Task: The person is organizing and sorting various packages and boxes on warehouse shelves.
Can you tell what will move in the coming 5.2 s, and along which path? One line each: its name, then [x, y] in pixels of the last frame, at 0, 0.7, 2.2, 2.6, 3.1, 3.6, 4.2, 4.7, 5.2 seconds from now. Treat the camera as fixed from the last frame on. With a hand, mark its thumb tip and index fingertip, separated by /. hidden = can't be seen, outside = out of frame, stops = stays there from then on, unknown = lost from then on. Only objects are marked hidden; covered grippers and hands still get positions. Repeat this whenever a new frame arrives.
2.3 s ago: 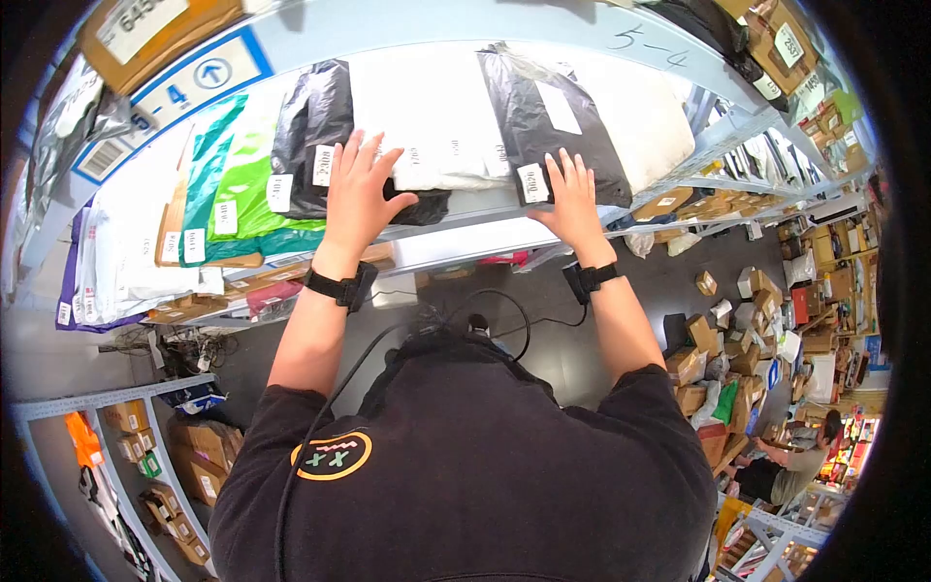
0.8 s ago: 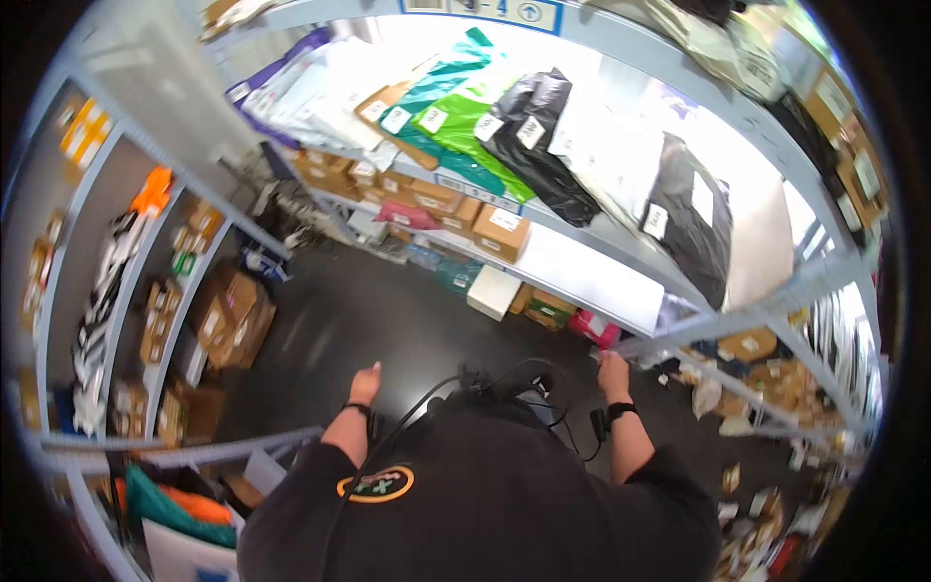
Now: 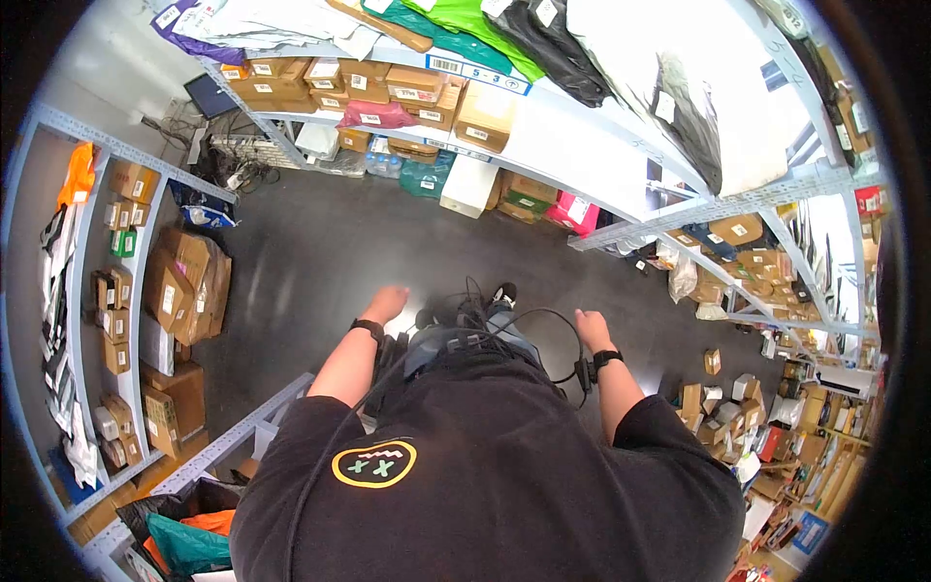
left hand: [408, 294]/[402, 298] [357, 353]/[359, 360] [413, 294]/[414, 298] [407, 255]/[408, 260] [337, 266]/[340, 270] [289, 321]/[292, 323] [308, 149]/[305, 139] [326, 100]/[306, 94] [321, 106]/[305, 92]
right hand: [577, 310]/[580, 321] [553, 294]/[558, 297] [566, 146]/[569, 158] [556, 185]/[552, 190] [373, 164]/[376, 168] [316, 178]/[322, 179] [326, 110]/[341, 84] stops

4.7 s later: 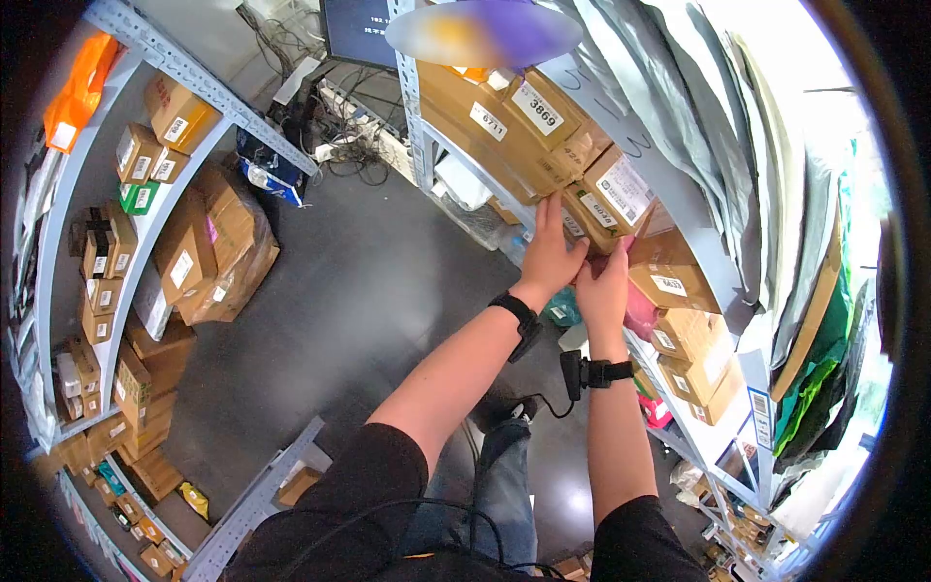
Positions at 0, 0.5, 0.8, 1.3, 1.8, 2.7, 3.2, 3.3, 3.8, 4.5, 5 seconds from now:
flat brown box with shipping label: [579, 223] [580, 229] [583, 232] [587, 233] [585, 227] [541, 255] [478, 387] [523, 402] [703, 459] [718, 440] [719, 440]
small brown YBK box: [615, 194] [615, 194] [615, 194] [615, 194] [615, 194] [610, 200] [587, 209] stops
left hand: [583, 240]/[552, 192] [567, 239]/[555, 191] [570, 238]/[558, 185] [578, 232]/[556, 185] [577, 223]/[553, 181] [537, 257]/[503, 242] [426, 409]/[430, 381] [481, 419]/[474, 387] [640, 491]/[644, 466] [588, 432]/[580, 419] [486, 130]/[417, 71]
right hand: [589, 260]/[620, 234] [583, 270]/[620, 238] [586, 272]/[619, 242] [582, 271]/[619, 243] [580, 274]/[604, 249] [594, 247]/[618, 208] [538, 388]/[568, 359] [581, 413]/[604, 397] [705, 482]/[699, 472] [736, 449]/[726, 442] [646, 472]/[641, 478]

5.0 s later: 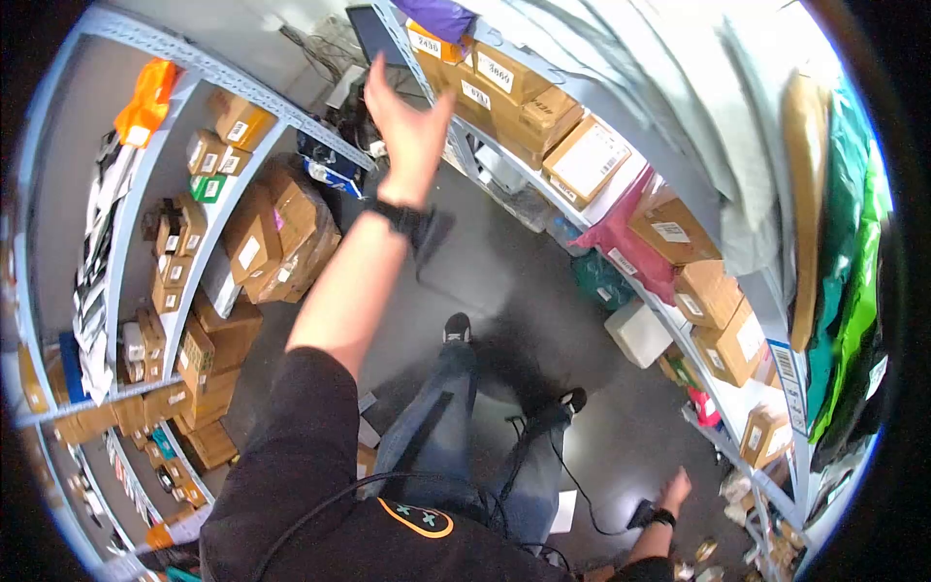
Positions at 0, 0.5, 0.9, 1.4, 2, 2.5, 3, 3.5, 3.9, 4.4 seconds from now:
small narrow brown box: [766, 380] [766, 380] [766, 380] [766, 380] [766, 380] [766, 380] [766, 380] [761, 381] [757, 382] [760, 410]
flat brown box with shipping label: [765, 436] [765, 436] [765, 436] [765, 436] [772, 436] [768, 463] [755, 483] [770, 467] stops
orange and white box: [432, 42] [418, 35] [398, 165] [663, 477] [652, 550] [661, 551] [706, 539] [683, 520] [675, 495] [725, 496]
left hand: [449, 94]/[383, 61] [450, 39]/[436, 24] [380, 227]/[369, 205] [642, 505]/[657, 470] [775, 440]/[790, 402] [772, 471]/[785, 433] [759, 488]/[782, 467] [766, 430]/[777, 418] [779, 376]/[779, 355] [778, 411]/[779, 388]
right hand: [683, 467]/[677, 474] [561, 394]/[581, 390] [590, 436]/[602, 433] [663, 493]/[668, 486] [649, 569]/[652, 555] [659, 571]/[661, 557] [714, 556]/[715, 542] [691, 538]/[691, 522] [685, 517]/[679, 502] [723, 532]/[727, 507]

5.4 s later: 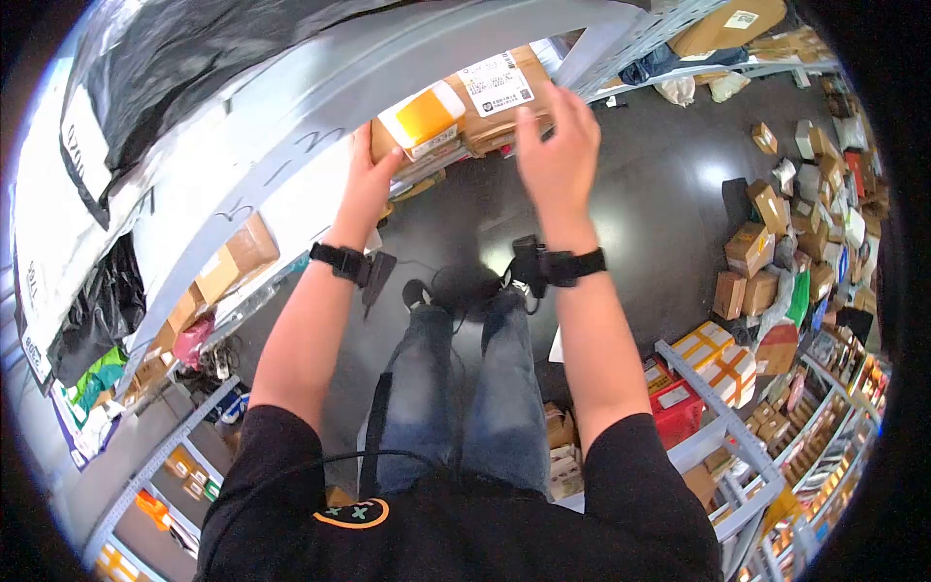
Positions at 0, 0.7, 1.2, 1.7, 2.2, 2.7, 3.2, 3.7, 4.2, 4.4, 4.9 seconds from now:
tan cardboard box with label: [237, 256] [237, 256] [237, 256] [243, 261] [256, 237] [245, 248] [269, 229] [246, 235] [286, 195] [315, 175] [257, 228]
taped brown cardboard box: [186, 308] [186, 308] [186, 308] [186, 308] [188, 301] [201, 294] [213, 284] [238, 283] [272, 257] [295, 233] [266, 229]
left hand: [389, 148]/[374, 116] [353, 188]/[322, 164] [209, 293]/[210, 290] [223, 279]/[218, 268] [189, 304]/[161, 316] [185, 297]/[180, 296] [201, 290]/[191, 276] [215, 292]/[211, 268] [236, 261]/[229, 233] [253, 235]/[253, 211] [153, 353]/[139, 384]
right hand: [523, 116]/[550, 88] [530, 188]/[532, 164] [439, 313]/[432, 308] [276, 267]/[273, 234] [270, 247]/[267, 194] [255, 252]/[229, 217] [265, 218]/[269, 207] [240, 222]/[242, 208] [283, 159]/[288, 158] [322, 179]/[326, 136] [229, 350]/[212, 318]

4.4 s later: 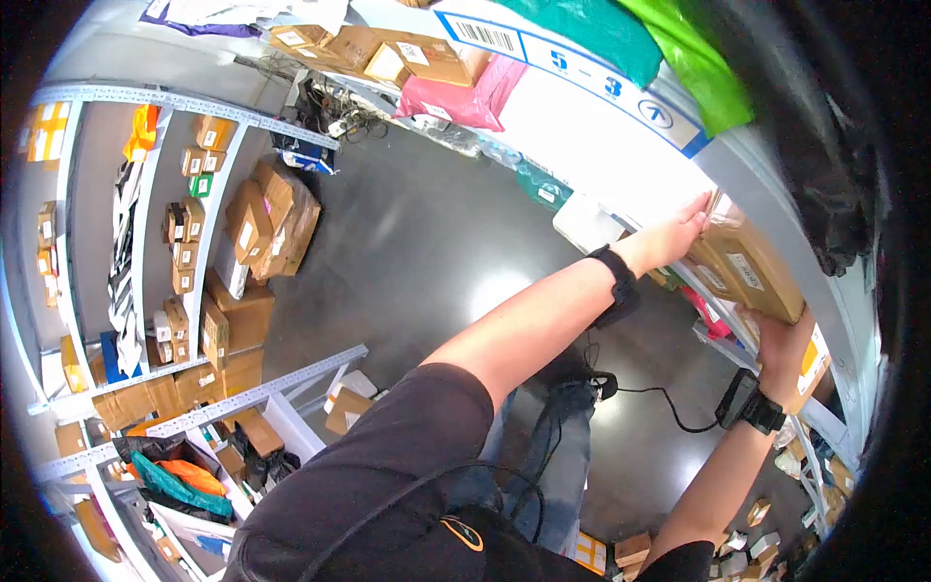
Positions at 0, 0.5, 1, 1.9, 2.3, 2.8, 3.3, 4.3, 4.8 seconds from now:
small brown YBK box: hidden [394, 58] [394, 58] [404, 51] [360, 73] [612, 141] stops
taped brown cardboard box: [708, 262] [687, 214] stops
brown box labeled 6633: [436, 60] [436, 45] [485, 48] [571, 141] stops
small brown box labeled 3869: [297, 36] [297, 36] [297, 36] [297, 36] [297, 36] [297, 36] [297, 36] [404, 40] [412, 51]
left hand: [704, 218]/[707, 198] [448, 60]/[363, 44] [440, 71]/[430, 29] [408, 79]/[384, 55] [359, 99]/[329, 77] [608, 158]/[577, 96] [322, 170]/[324, 169] [279, 56]/[268, 49] [277, 50]/[281, 50]
right hand: [772, 299]/[786, 277] [638, 260]/[695, 243] [482, 35]/[498, 35] [561, 224]/[565, 228] [580, 234]/[601, 234] [634, 198]/[654, 194] [544, 259]/[552, 253] [398, 40]/[421, 53] [321, 47]/[361, 39]

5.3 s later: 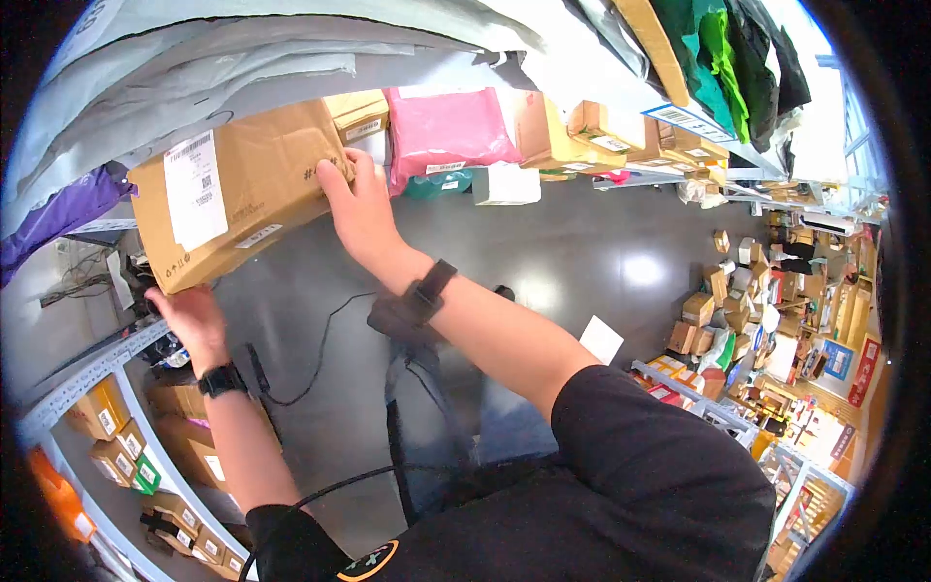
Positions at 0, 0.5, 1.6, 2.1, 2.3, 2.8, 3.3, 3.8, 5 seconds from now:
large Kasimir cardboard box: [240, 189] [231, 205] [214, 222] [234, 239] [244, 240] [350, 316] [494, 269] [525, 243] [479, 214]
left hand: [156, 284]/[174, 254] [210, 285]/[237, 258] [167, 295]/[190, 263] [209, 337]/[221, 315] [222, 343]/[231, 326] [359, 436]/[363, 411] [441, 366]/[443, 340] [414, 292]/[422, 275] [373, 252]/[383, 239]
right hand: [320, 169]/[347, 153] [309, 209]/[340, 177] [395, 149]/[416, 91] [335, 222]/[328, 220] [348, 218]/[325, 236] [493, 318]/[470, 309] [597, 326]/[573, 312] [579, 330]/[559, 319] [552, 283]/[535, 272]

